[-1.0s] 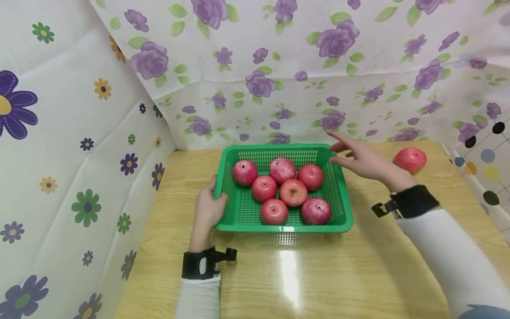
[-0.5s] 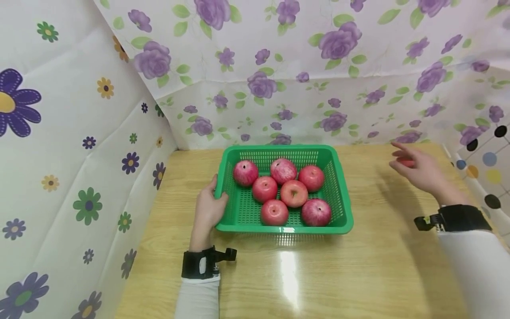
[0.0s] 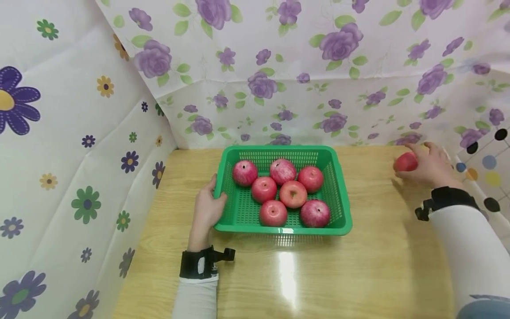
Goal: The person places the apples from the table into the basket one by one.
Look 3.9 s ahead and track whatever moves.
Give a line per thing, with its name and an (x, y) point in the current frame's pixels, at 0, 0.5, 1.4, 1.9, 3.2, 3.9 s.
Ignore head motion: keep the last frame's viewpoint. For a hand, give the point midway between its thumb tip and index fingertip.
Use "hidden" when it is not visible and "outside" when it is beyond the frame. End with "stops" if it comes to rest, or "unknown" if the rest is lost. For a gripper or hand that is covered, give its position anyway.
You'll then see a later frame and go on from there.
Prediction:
red apple: (409, 163) (407, 170) (406, 174) (407, 174) (407, 174) (368, 142)
right hand: (394, 157) (394, 166) (391, 170) (392, 170) (393, 170) (357, 136)

